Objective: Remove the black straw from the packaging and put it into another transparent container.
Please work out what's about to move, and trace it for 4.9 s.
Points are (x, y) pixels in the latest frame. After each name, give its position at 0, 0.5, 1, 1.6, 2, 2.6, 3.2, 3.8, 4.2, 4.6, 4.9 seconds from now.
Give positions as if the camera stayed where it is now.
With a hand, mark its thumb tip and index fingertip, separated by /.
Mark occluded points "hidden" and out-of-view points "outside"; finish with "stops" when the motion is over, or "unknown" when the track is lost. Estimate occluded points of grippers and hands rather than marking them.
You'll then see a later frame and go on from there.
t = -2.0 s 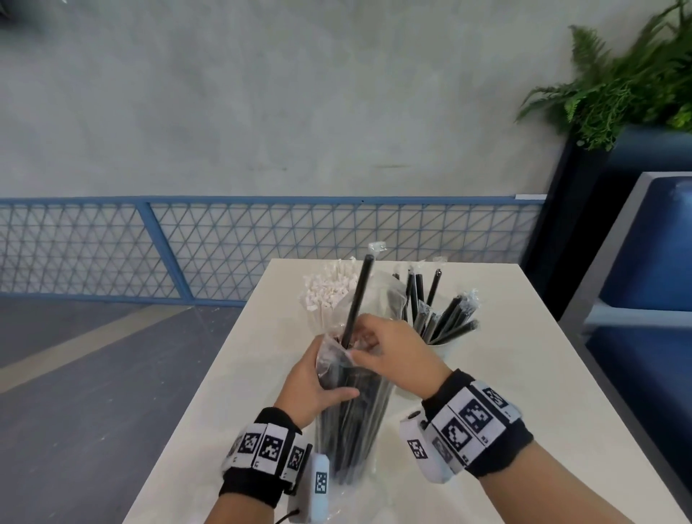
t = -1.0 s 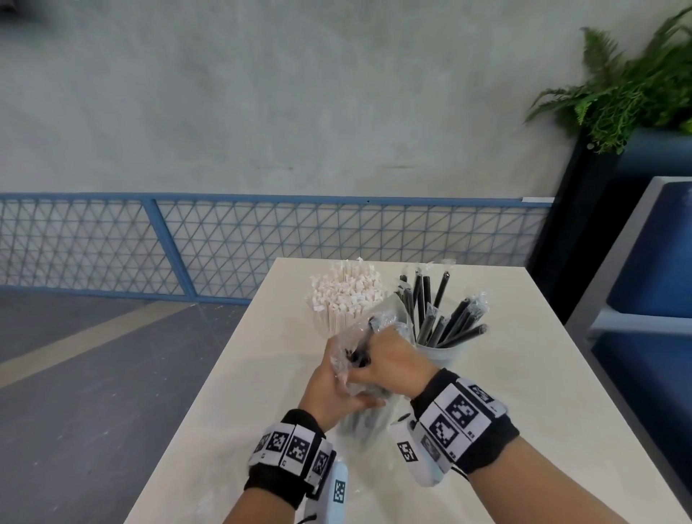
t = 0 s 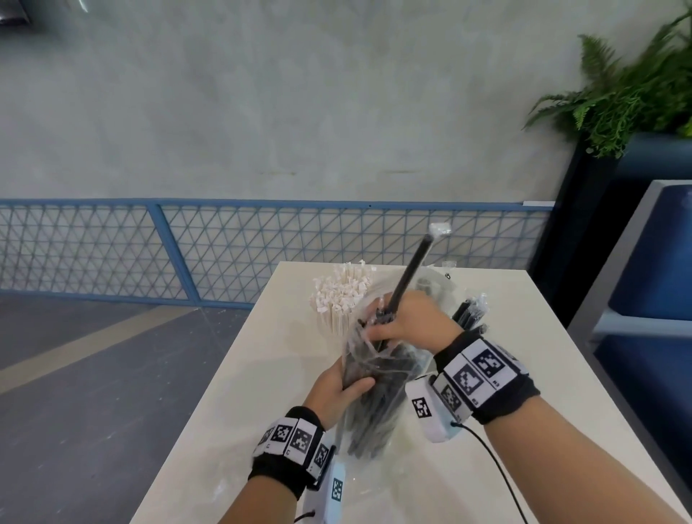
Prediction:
clear plastic straw bag: (381, 378) (380, 378) (377, 381) (366, 395) (367, 389) (376, 397) stops
bunch of wrapped black straws: (385, 335) (383, 340) (376, 346) (367, 352) (368, 346) (380, 316) (391, 319) (412, 282) (418, 271) (441, 252) (455, 240)
thick bunch of wrapped black straws: hidden hidden hidden hidden hidden (376, 429) (377, 425) (373, 426) (372, 421) (370, 413) (371, 413)
left hand: (371, 381)/(369, 358) (373, 383)/(367, 360) (367, 382)/(363, 360) (377, 413)/(378, 380) (376, 405)/(381, 386) (370, 389)/(372, 372) (373, 387)/(375, 371) (365, 388)/(369, 375) (364, 390)/(369, 378) (356, 387)/(368, 383) (358, 379)/(368, 379)
right hand: (361, 332)/(364, 330) (357, 300)/(382, 336) (368, 321)/(376, 314) (341, 384)/(357, 351) (336, 358)/(351, 362) (358, 300)/(380, 275) (351, 330)/(371, 315) (375, 286)/(390, 271) (370, 299)/(380, 293) (397, 267)/(403, 262) (406, 259)/(411, 254)

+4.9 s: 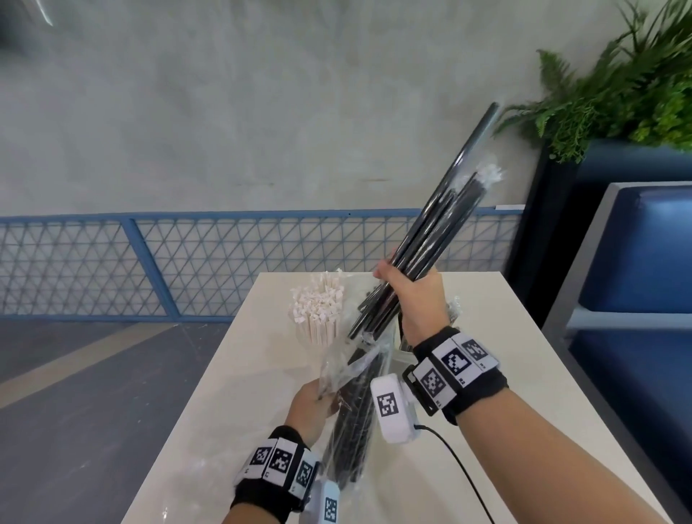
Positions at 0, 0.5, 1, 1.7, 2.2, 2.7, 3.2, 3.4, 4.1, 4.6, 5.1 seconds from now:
clear plastic straw bag: (351, 405) (354, 410) (349, 398) (341, 384) (343, 357) (373, 291) (380, 292) (381, 297) (337, 339) (338, 359) (339, 365)
bunch of wrapped black straws: (424, 246) (380, 283) (433, 246) (425, 265) (416, 275) (416, 288) (417, 298) (423, 309) (406, 289) (411, 306) (400, 312)
thick bunch of wrapped black straws: (353, 421) (356, 429) (352, 421) (345, 416) (356, 387) (386, 321) (390, 326) (388, 331) (344, 370) (344, 390) (345, 399)
left hand: (339, 388)/(348, 387) (346, 403)/(357, 383) (332, 399)/(348, 387) (322, 393)/(330, 379) (330, 360)/(335, 357) (354, 284)/(354, 267) (362, 287)/(364, 258) (363, 292)/(372, 270) (316, 329)/(323, 320) (312, 359)/(325, 345) (313, 370)/(328, 357)
right hand: (379, 266)/(384, 261) (343, 319)/(350, 314) (393, 258)/(398, 260) (396, 285)/(402, 280) (390, 307)/(394, 300) (385, 325)/(386, 319) (389, 318)/(388, 298) (384, 309)/(392, 280) (382, 318)/(389, 307) (392, 312)/(397, 309) (401, 286)/(386, 281)

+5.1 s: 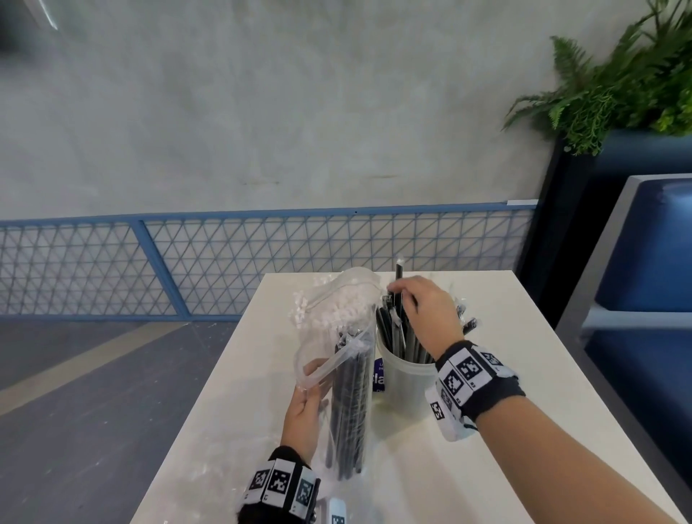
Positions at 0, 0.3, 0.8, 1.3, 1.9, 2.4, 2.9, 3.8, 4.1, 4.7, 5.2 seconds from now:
clear plastic straw bag: (343, 373) (342, 372) (343, 373) (341, 374) (335, 388) (343, 405) (339, 410) (344, 429) (341, 435) (346, 418) (335, 409)
thick bunch of wrapped black straws: (349, 408) (349, 407) (350, 406) (349, 408) (344, 411) (350, 409) (350, 415) (347, 404) (353, 396) (411, 314) (449, 273)
left hand: (315, 378)/(331, 365) (316, 378)/(331, 364) (316, 376)/(331, 362) (316, 376)/(326, 364) (361, 425)/(341, 381) (354, 425)/(339, 383) (361, 441)/(353, 413) (359, 461)/(359, 426) (368, 470)/(367, 442) (347, 430)/(341, 416) (335, 412)/(330, 414)
right hand: (407, 291)/(391, 286) (389, 282)/(392, 261) (378, 304)/(393, 280) (362, 345)/(375, 315) (354, 364)/(345, 343) (357, 385)/(363, 356) (328, 421)/(339, 372) (323, 437)/(337, 371) (328, 413)/(340, 387) (395, 289)/(408, 278) (420, 250)/(449, 234)

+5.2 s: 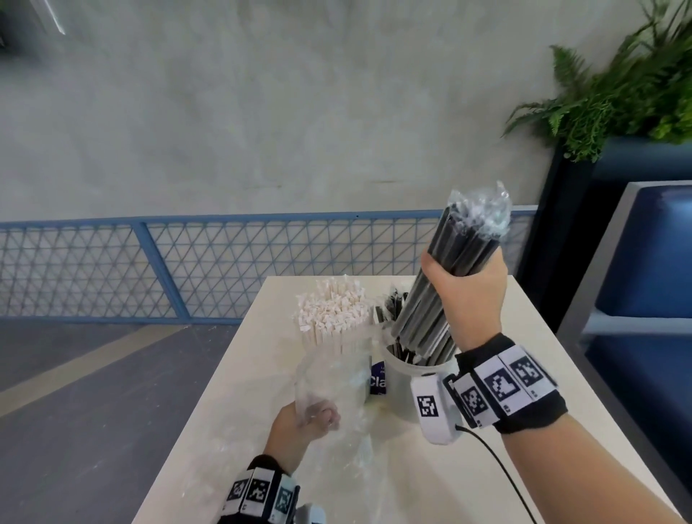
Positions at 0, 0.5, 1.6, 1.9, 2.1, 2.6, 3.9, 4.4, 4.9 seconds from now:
clear plastic straw bag: (337, 411) (324, 402) (315, 392) (315, 416) (320, 431) (317, 477) (329, 488) (334, 489) (369, 477)
thick bunch of wrapped black straws: (452, 276) (457, 283) (425, 329) stops
left hand: (337, 414)/(333, 416) (319, 416)/(318, 418) (300, 385)/(317, 387) (296, 410)/(310, 403) (309, 427)/(286, 413) (252, 423)/(228, 419) (331, 480)/(320, 443) (316, 513)/(296, 440) (392, 418)/(372, 377)
right hand: (423, 253)/(452, 238) (440, 255)/(466, 242) (402, 430)/(402, 394) (384, 440)/(378, 408) (366, 444)/(373, 435) (355, 464)/(376, 479) (325, 488)/(348, 459) outside/(374, 446) (392, 422)/(414, 406)

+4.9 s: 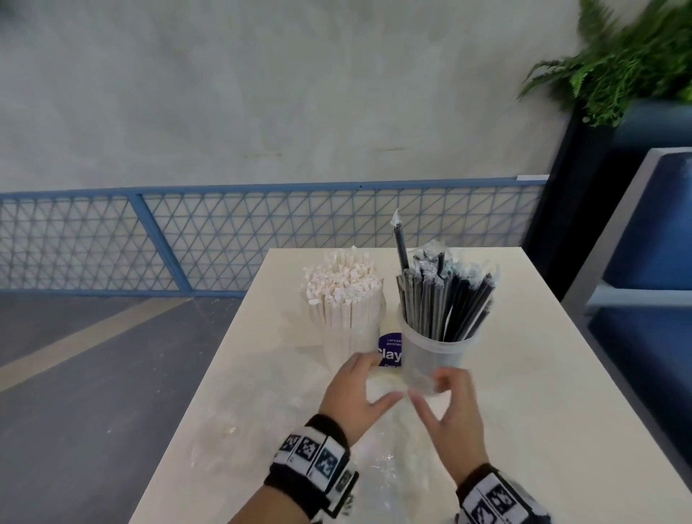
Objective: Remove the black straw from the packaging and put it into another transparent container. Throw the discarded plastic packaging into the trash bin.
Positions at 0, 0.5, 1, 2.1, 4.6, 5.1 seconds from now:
clear plastic straw bag: (378, 465) (378, 465) (378, 465) (378, 465) (369, 463) (626, 515)
thick bunch of wrapped black straws: (438, 305) (441, 290) (445, 274) (434, 292) (435, 299) (435, 299)
left hand: (403, 390)/(382, 350) (444, 332)/(415, 269) (455, 292)/(417, 211) (444, 311)/(423, 250) (314, 435)/(330, 430) (588, 474)/(575, 446)
right hand: (403, 394)/(426, 379) (438, 315)/(475, 247) (429, 282)/(457, 225) (427, 307)/(442, 255) unknown

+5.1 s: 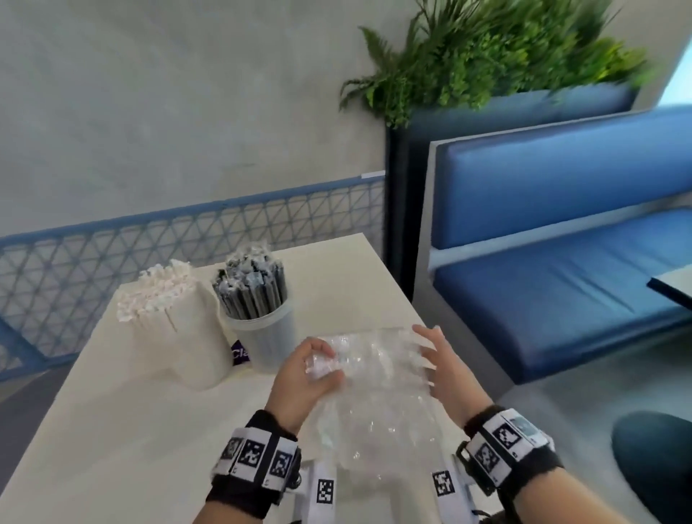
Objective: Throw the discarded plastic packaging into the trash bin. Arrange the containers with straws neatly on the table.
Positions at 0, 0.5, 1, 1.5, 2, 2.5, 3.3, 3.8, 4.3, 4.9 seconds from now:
clear plastic straw bag: (376, 400) hidden hidden hidden outside hidden hidden hidden hidden hidden
thick bunch of wrapped black straws: (252, 286) (252, 286) (252, 286) (252, 286) (252, 286) (252, 286) (252, 286) (252, 286) (252, 286) (250, 269)
translucent tub for black straws: (266, 335) (266, 335) (266, 335) (266, 335) (266, 335) (266, 335) (266, 335) (266, 335) (266, 335) (262, 320)

